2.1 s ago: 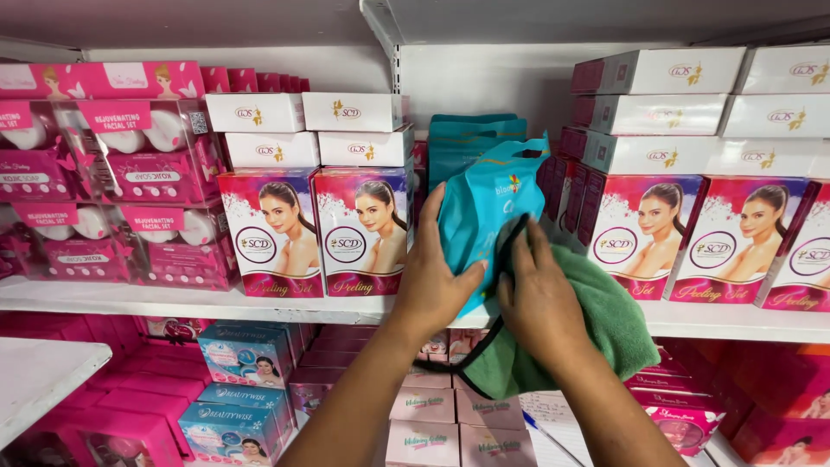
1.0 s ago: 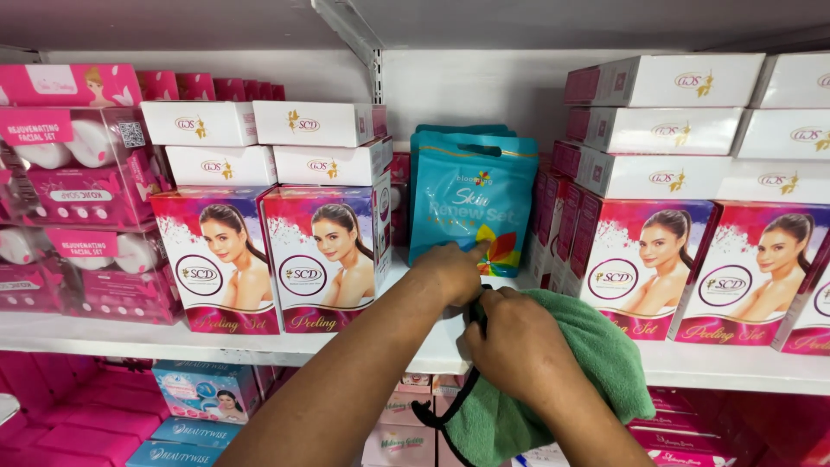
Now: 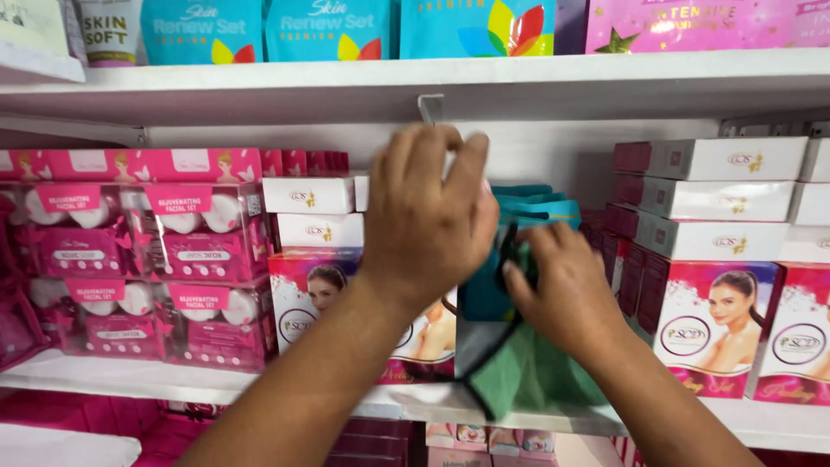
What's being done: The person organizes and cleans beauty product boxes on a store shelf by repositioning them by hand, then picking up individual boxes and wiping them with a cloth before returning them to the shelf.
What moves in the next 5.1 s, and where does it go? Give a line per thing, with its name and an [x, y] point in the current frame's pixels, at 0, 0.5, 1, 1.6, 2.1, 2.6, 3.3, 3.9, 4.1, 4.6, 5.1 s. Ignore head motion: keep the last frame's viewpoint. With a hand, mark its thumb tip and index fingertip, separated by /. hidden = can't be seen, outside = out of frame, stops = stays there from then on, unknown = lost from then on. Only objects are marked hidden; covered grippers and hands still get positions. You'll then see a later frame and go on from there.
green cleaning cloth with black trim: [534, 350] [498, 301] stops
teal Skin Renew Set pouch: [476, 19] [476, 19] outside outside outside outside outside outside outside outside outside
teal Skin Renew Set pouch: hidden hidden hidden [469, 2] [448, 17] [466, 5] outside outside outside outside outside
left hand: [480, 188]/[480, 138] [447, 12]/outside [434, 49]/[408, 28] [381, 43]/[395, 3] [429, 89]/[412, 59] [430, 34]/[400, 31] outside [515, 23]/outside [518, 22]/outside [603, 50]/outside outside
right hand: [516, 261]/[529, 231] [565, 34]/[571, 7] [512, 53]/outside outside [718, 9]/outside [718, 31]/outside outside [680, 31]/outside [730, 49]/outside outside [612, 25]/[617, 9]

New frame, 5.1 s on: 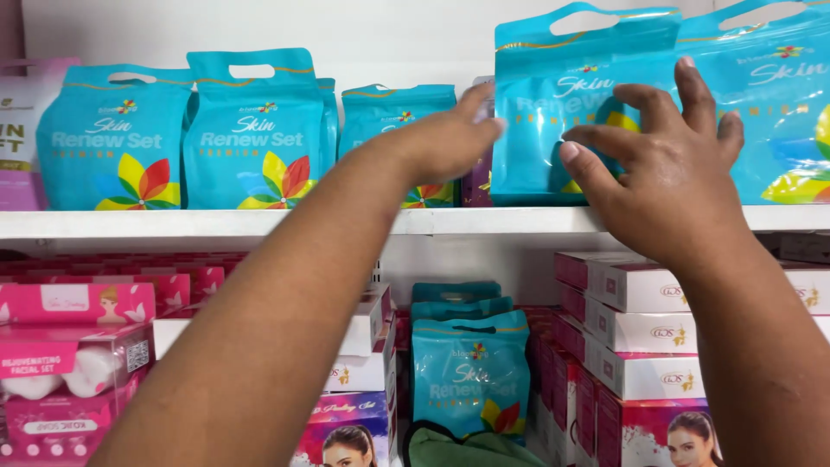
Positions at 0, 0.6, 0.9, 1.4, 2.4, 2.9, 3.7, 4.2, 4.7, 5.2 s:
green cleaning cloth with black trim: [469, 449] [469, 449] [469, 449] [469, 449] [469, 449] [469, 449] outside outside outside outside
teal Skin Renew Set pouch: [584, 110] [587, 111] [580, 115] [580, 119] [628, 143] hidden hidden hidden hidden hidden
teal Skin Renew Set pouch: [255, 134] [258, 127] [252, 124] [444, 127] [382, 449] outside outside outside outside outside
left hand: [499, 125]/[486, 82] [372, 158]/[367, 128] [338, 159]/[336, 138] [466, 131]/[457, 123] unknown
right hand: [570, 160]/[572, 142] [571, 166]/[585, 136] [571, 166]/[584, 129] [578, 168]/[648, 90] [646, 267]/[685, 190] outside/[509, 380] [498, 459]/[520, 436] outside outside outside

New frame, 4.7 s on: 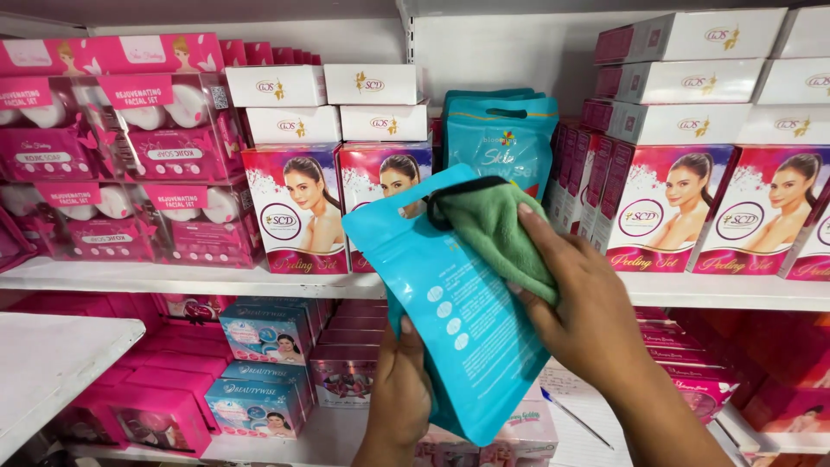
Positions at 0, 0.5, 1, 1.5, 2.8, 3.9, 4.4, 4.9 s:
green cleaning cloth with black trim: [503, 233] [441, 331] [457, 246] [465, 228] [630, 173] [731, 208] [540, 244] [538, 262]
teal Skin Renew Set pouch: [454, 305] [428, 262] [418, 300] [442, 315] [485, 291] [522, 211] [545, 177] [520, 170]
left hand: [402, 320]/[427, 295] [388, 333]/[407, 311] [370, 323]/[393, 294] [395, 325]/[419, 299] [446, 358]/[431, 292] [509, 274]/[448, 201] [492, 240]/[471, 179] [486, 243]/[484, 222]
right hand: [527, 284]/[544, 200] [470, 420]/[453, 324] [449, 327]/[449, 255] [454, 289]/[465, 222] [592, 215]/[649, 153] [682, 253]/[795, 224] [540, 260]/[555, 210] [517, 266]/[523, 217]

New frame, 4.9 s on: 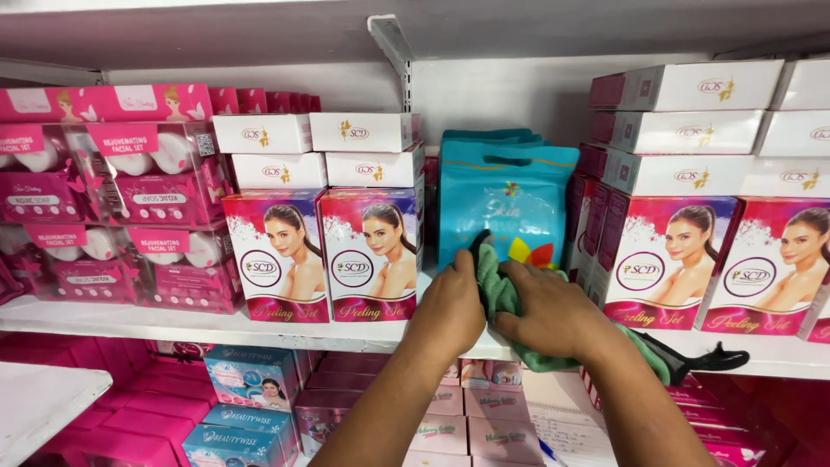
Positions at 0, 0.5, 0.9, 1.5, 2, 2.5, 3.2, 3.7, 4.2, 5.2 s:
green cleaning cloth with black trim: [532, 309] [535, 295] [677, 156] outside outside outside [600, 328] [492, 383] [492, 358] [679, 397]
teal Skin Renew Set pouch: hidden hidden outside outside outside outside [496, 275] [477, 314] [473, 358] [588, 358]
teal Skin Renew Set pouch: [503, 214] [510, 212] [489, 205] stops
left hand: [468, 292]/[466, 269] [480, 287]/[475, 257] [576, 152]/[604, 94] outside outside outside [457, 375]/[430, 237] [431, 378]/[398, 302] [455, 411]/[419, 331] outside/[532, 365]
right hand: [501, 319]/[509, 263] [510, 308]/[513, 257] [665, 209]/[738, 143] outside outside outside [605, 340]/[719, 246] [476, 445]/[484, 377] [478, 410]/[480, 346] outside/[672, 326]

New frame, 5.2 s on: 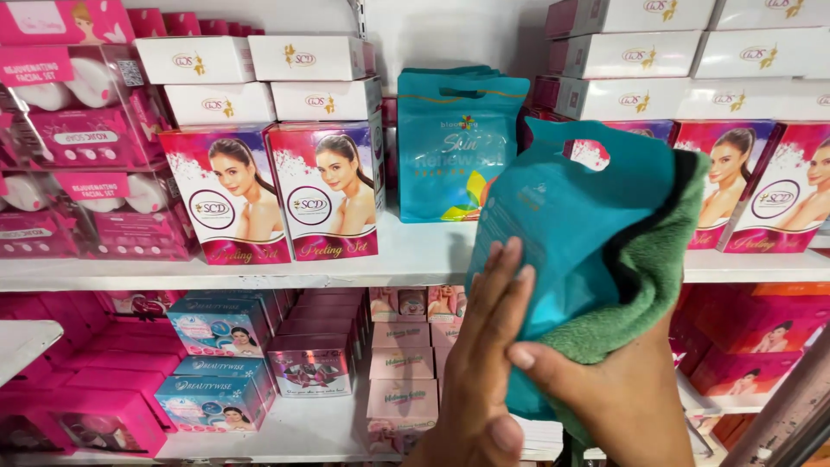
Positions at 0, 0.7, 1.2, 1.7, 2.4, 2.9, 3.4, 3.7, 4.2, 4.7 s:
green cleaning cloth with black trim: [635, 279] [681, 278] [652, 242] [442, 305] [465, 251] [477, 320] [580, 272] [551, 227] [522, 259] [498, 224]
teal Skin Renew Set pouch: [564, 246] [550, 277] [484, 276] [466, 221] [440, 250] [392, 205] [492, 209] [472, 196] [474, 181] [470, 170]
left hand: [496, 406]/[515, 262] [456, 287]/[428, 230] [415, 313]/[429, 272] [441, 336]/[424, 283] [444, 347]/[421, 283] [440, 324]/[360, 261] [535, 287]/[459, 216] [519, 292]/[471, 223] [545, 306]/[500, 251] [487, 304]/[480, 271]
right hand: [513, 355]/[631, 226] [627, 316]/[626, 256] [586, 306]/[603, 247] [417, 358]/[467, 263] [450, 311]/[498, 222] [461, 376]/[486, 306] [550, 312]/[566, 259] [537, 255]/[581, 190] [524, 279]/[576, 205] [504, 259]/[536, 197]

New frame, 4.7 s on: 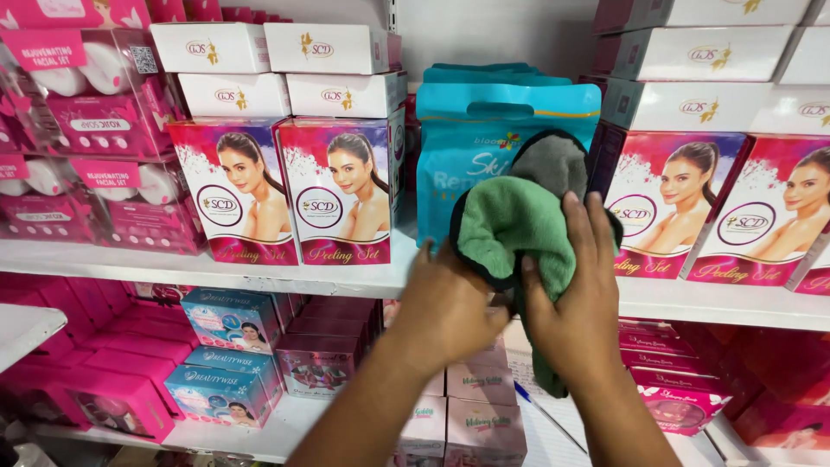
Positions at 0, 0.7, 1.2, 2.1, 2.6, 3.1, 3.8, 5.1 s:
green cleaning cloth with black trim: [525, 227] [504, 269] [621, 226] outside outside outside [499, 270] [417, 370]
teal Skin Renew Set pouch: hidden hidden hidden outside outside outside [397, 248] [499, 225]
teal Skin Renew Set pouch: [499, 169] [505, 174] [481, 143] stops
left hand: [508, 310]/[503, 275] [491, 316]/[475, 296] [592, 285]/[605, 228] outside outside [696, 11]/outside [397, 340]/[364, 237] [512, 455]/[510, 350]
right hand: [529, 264]/[569, 201] [495, 286]/[502, 221] [622, 265]/[671, 184] outside outside outside [478, 293]/[533, 189] [410, 339]/[434, 216]

